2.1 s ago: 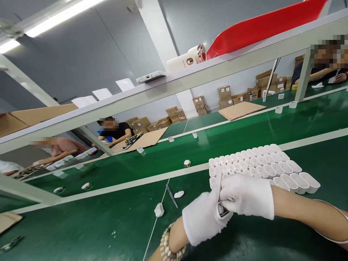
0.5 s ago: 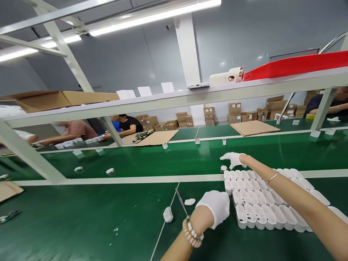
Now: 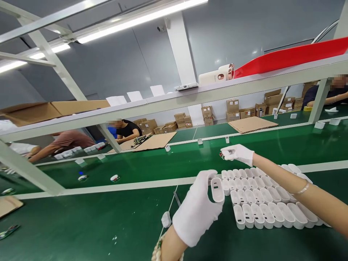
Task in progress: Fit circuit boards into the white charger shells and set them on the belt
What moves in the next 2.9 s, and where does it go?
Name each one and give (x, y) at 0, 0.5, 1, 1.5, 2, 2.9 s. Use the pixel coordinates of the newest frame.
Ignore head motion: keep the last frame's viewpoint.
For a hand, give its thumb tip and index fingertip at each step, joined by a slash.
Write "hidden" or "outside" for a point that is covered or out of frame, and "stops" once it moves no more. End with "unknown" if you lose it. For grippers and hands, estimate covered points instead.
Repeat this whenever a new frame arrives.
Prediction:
white charger shell: (217, 190) (229, 202) (232, 209) (233, 211) (234, 212) (243, 232)
green circuit board with white pad: (224, 154) (258, 194) (249, 208) (247, 212) (247, 213) (264, 241)
left hand: (218, 196)/(218, 178) (231, 203)/(228, 195) (236, 209)/(233, 206) (243, 207)/(233, 209) (236, 209)/(232, 210) (246, 249)/(249, 243)
right hand: (222, 159)/(220, 153) (252, 208)/(244, 187) (243, 233)/(256, 225) (242, 228)/(255, 230) (246, 222)/(258, 231) outside/(261, 251)

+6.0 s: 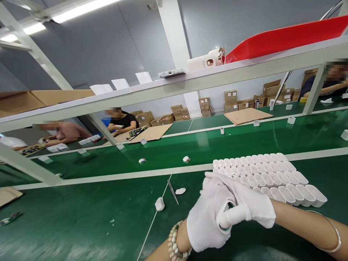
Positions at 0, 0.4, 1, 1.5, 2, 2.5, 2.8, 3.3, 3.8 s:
white charger shell: (225, 218) (222, 215) (229, 210) (229, 155) hidden hidden hidden (293, 116) (293, 116)
green circuit board with white pad: (226, 222) (222, 219) (227, 212) (229, 154) hidden hidden hidden hidden hidden
white charger shell: hidden hidden hidden (216, 175) (215, 175) (206, 168) (207, 166) (218, 168) (221, 173)
green circuit board with white pad: (186, 159) (186, 159) (186, 159) (186, 159) (186, 159) (198, 134) (214, 129) (235, 141) (232, 158)
left hand: (227, 223)/(231, 216) (237, 206)/(233, 205) (240, 210)/(238, 215) (210, 184)/(215, 171) (215, 181)/(217, 180) (208, 174)/(209, 170) (208, 173)/(207, 160) (213, 163)/(218, 162) (217, 167)/(225, 164)
right hand: (222, 231)/(204, 177) (225, 224)/(206, 179) (222, 200)/(223, 206) (226, 160)/(222, 159) (223, 152)/(222, 150) (212, 145)/(210, 143) (216, 146)/(216, 144) (239, 169)/(225, 151) (237, 174)/(232, 161)

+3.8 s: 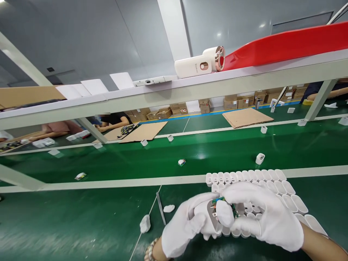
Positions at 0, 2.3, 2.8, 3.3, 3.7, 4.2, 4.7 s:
white charger shell: (210, 217) (219, 249) (218, 245) (203, 223) (193, 231) (195, 233) (195, 211)
green circuit board with white pad: (224, 212) (221, 252) (220, 243) (204, 222) (197, 228) (199, 230) (199, 208)
green circuit board with white pad: (182, 162) (182, 162) (182, 162) (213, 159) (226, 158) hidden hidden
right hand: (230, 226)/(224, 213) outside/(198, 212) (216, 260)/(198, 216) (212, 164)/(212, 161) (221, 161)/(221, 160) unknown

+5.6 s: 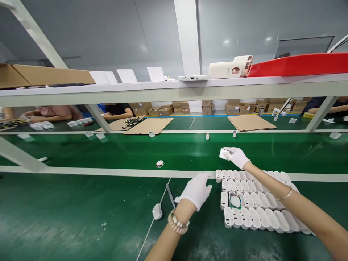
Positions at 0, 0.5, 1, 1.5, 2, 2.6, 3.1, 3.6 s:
white charger shell: (225, 154) (244, 160) stops
white charger shell: (219, 175) (216, 178) (215, 174) (223, 186) (230, 195) (233, 198) stops
green circuit board with white pad: (235, 200) (235, 200) (237, 192) (240, 184) (242, 197) (244, 205) (243, 203) (238, 203)
left hand: (209, 185)/(210, 177) (217, 182)/(217, 181) (218, 177)/(217, 176) (222, 191)/(227, 175) (226, 199)/(234, 182) (228, 199)/(236, 186) stops
right hand: (223, 151)/(220, 154) (232, 166)/(235, 162) unknown

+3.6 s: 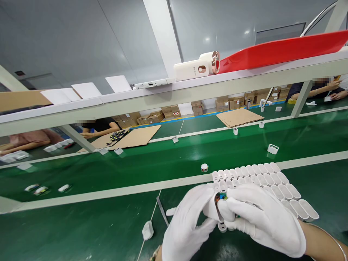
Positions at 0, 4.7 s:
white charger shell: (213, 207) (220, 227)
green circuit board with white pad: (225, 207) (219, 224)
left hand: (210, 207)/(213, 192) (218, 219)/(219, 208)
right hand: (227, 219)/(230, 224) (219, 217)/(213, 214)

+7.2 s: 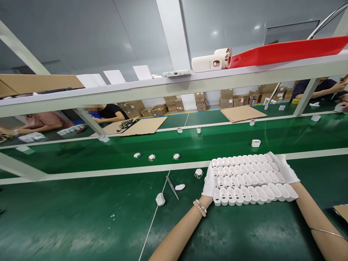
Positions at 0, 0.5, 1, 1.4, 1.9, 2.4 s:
white charger shell: hidden (215, 197) (198, 185) (208, 169) (217, 175) (216, 176)
green circuit board with white pad: (176, 156) (176, 156) (185, 147) (221, 145) (231, 171) hidden

